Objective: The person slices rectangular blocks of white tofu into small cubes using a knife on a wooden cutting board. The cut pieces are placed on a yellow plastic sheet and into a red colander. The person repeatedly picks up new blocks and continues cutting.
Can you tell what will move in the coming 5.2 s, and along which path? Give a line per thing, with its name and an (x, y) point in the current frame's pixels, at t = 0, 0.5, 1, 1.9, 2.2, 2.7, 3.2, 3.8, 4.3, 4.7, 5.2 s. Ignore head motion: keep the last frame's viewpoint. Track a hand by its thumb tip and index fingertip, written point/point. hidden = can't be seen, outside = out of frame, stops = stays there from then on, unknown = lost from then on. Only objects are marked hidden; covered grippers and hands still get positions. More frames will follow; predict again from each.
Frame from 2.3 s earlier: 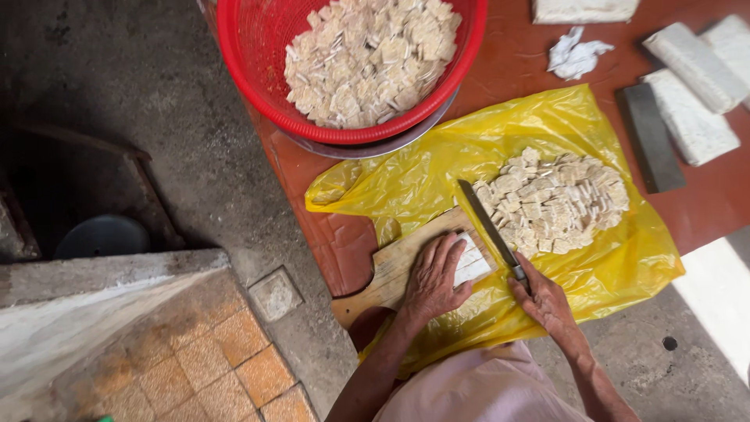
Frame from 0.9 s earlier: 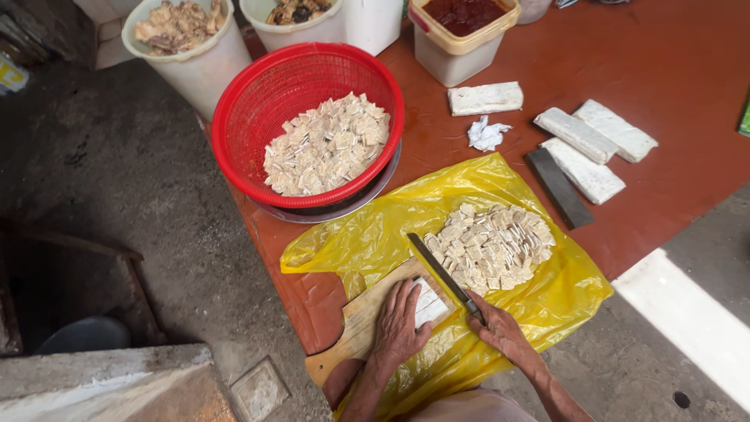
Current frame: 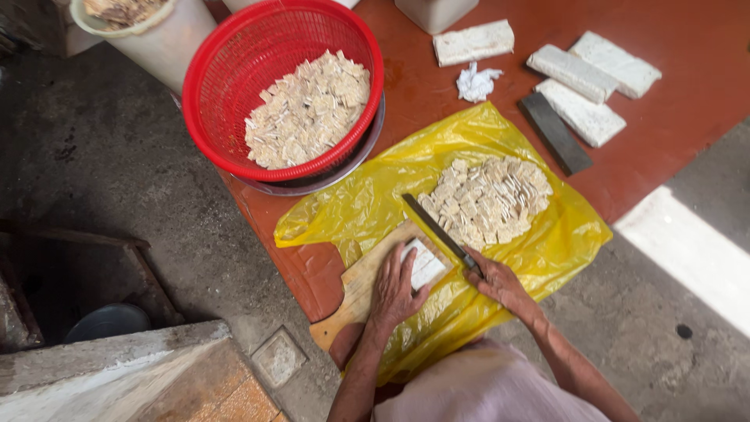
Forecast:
long kitchen knife: (441, 233) (444, 235) (455, 275) (469, 291) (469, 294) (444, 269) (446, 273) (465, 290) (460, 286) (430, 262) (450, 239)
white tofu block: (422, 264) (427, 266) (432, 273) (433, 276) (432, 278) (431, 274) (434, 279) (435, 279) (429, 278) (429, 277) (426, 269)
left hand: (423, 285)/(409, 247) (429, 289)/(412, 250) (434, 295)/(419, 254) (436, 298)/(421, 260) (435, 302)/(421, 263) (435, 296)/(419, 259) (438, 298)/(421, 261) (439, 298)/(422, 262) (436, 293)/(417, 259) (435, 295)/(417, 260) (433, 288)/(413, 254)
right hand: (467, 277)/(465, 246) (473, 281)/(472, 252) (490, 325)/(487, 293) (512, 343)/(505, 310) (514, 350)/(506, 313) (480, 313)/(475, 283) (485, 319)/(478, 288) (510, 339)/(502, 304) (504, 333)/(494, 299) (467, 307)/(460, 276) (481, 281)/(479, 254)

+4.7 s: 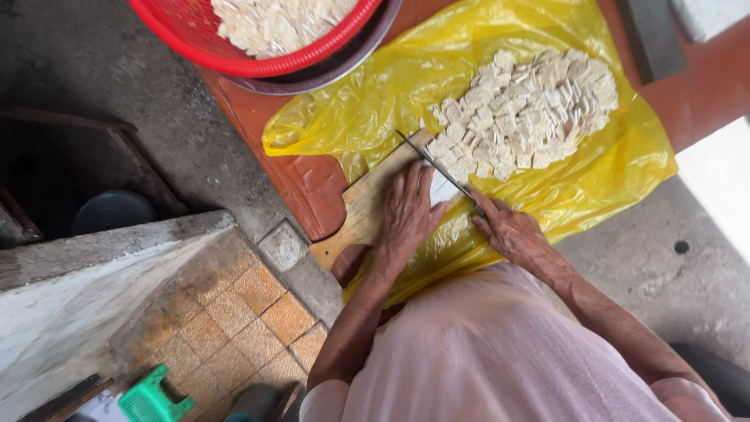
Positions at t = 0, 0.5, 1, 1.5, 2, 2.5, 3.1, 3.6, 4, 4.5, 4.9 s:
long kitchen knife: (442, 170) (469, 145) (467, 142) (467, 138) (467, 138) (467, 137) (468, 137) (467, 137) (467, 139) (468, 140) (465, 151)
white tofu block: (438, 185) (437, 177) stops
left hand: (444, 206)/(428, 168) (443, 199)/(425, 161) (366, 134)/(369, 101) (446, 194)/(428, 155) (447, 192)/(429, 154) (443, 194)/(429, 155) stops
right hand: (476, 221)/(474, 188) (497, 195)/(499, 164) (493, 188)/(497, 158) (492, 186)/(498, 155) (492, 186)/(498, 156) (493, 186)/(498, 155) (493, 186)/(498, 154) (494, 186)/(498, 154) (494, 188)/(500, 157) (493, 187)/(499, 155) (490, 205)/(495, 174)

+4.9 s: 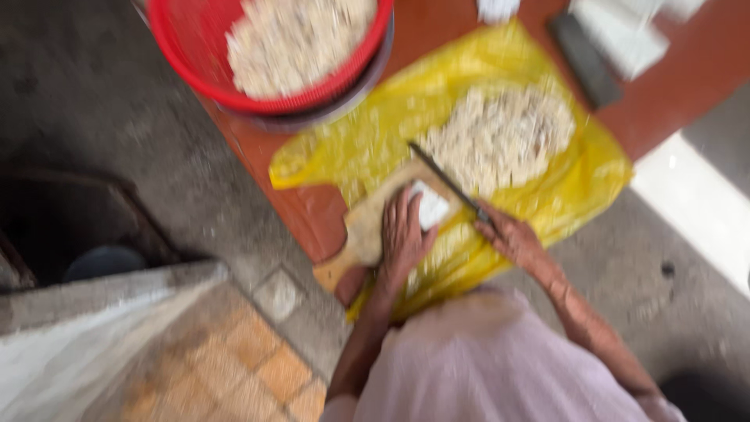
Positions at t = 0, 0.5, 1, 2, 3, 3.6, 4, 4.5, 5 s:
long kitchen knife: (450, 182) (462, 217) (467, 229) (433, 204) (465, 232) (447, 209) (441, 215) (464, 199) (466, 222)
white tofu block: (428, 205) (432, 209) (432, 219) (431, 218) (433, 220) (429, 219) (431, 221) (431, 217) (438, 216)
right hand: (477, 228)/(479, 201) (498, 263)/(494, 233) (509, 274)/(502, 243) (469, 245)/(463, 216) (510, 276)/(501, 244) (487, 252)/(481, 221) (476, 254)/(470, 226) (495, 243)/(493, 214) (511, 271)/(506, 240)

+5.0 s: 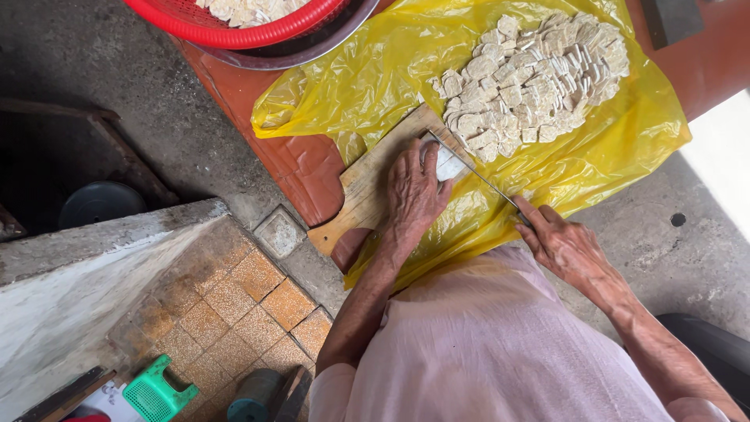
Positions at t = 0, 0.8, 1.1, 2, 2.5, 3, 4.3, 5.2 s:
long kitchen knife: (477, 173) (445, 149) (479, 177) (446, 151) (476, 177) (456, 146) (463, 168) (433, 145)
right hand: (521, 230)/(519, 195) (486, 196)/(483, 162) (522, 228)/(516, 193) (488, 203)/(484, 171) (520, 228)/(515, 194) (492, 199)/(490, 166) (505, 218)/(499, 183) (474, 195)/(470, 163)

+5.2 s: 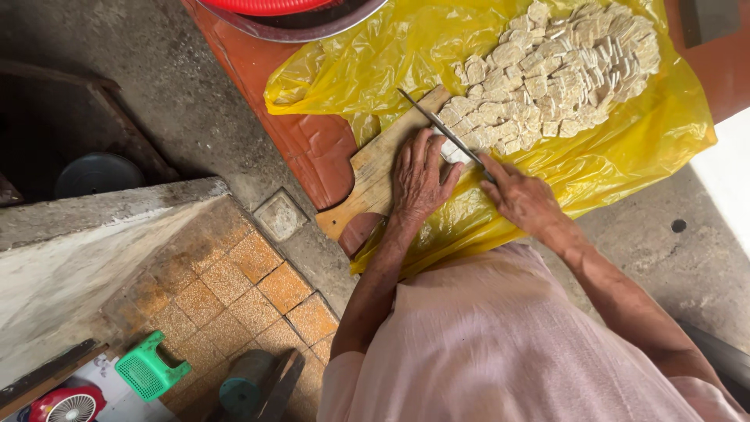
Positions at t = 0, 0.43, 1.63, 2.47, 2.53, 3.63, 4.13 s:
long kitchen knife: (446, 132) (481, 166) (448, 135) (479, 134) (489, 125) (476, 125) (488, 164)
right hand: (484, 187)/(483, 154) (523, 221)/(521, 185) (487, 187)/(484, 153) (508, 188)/(508, 153) (516, 185)/(518, 150) (503, 184)/(506, 148) (524, 219)/(522, 184)

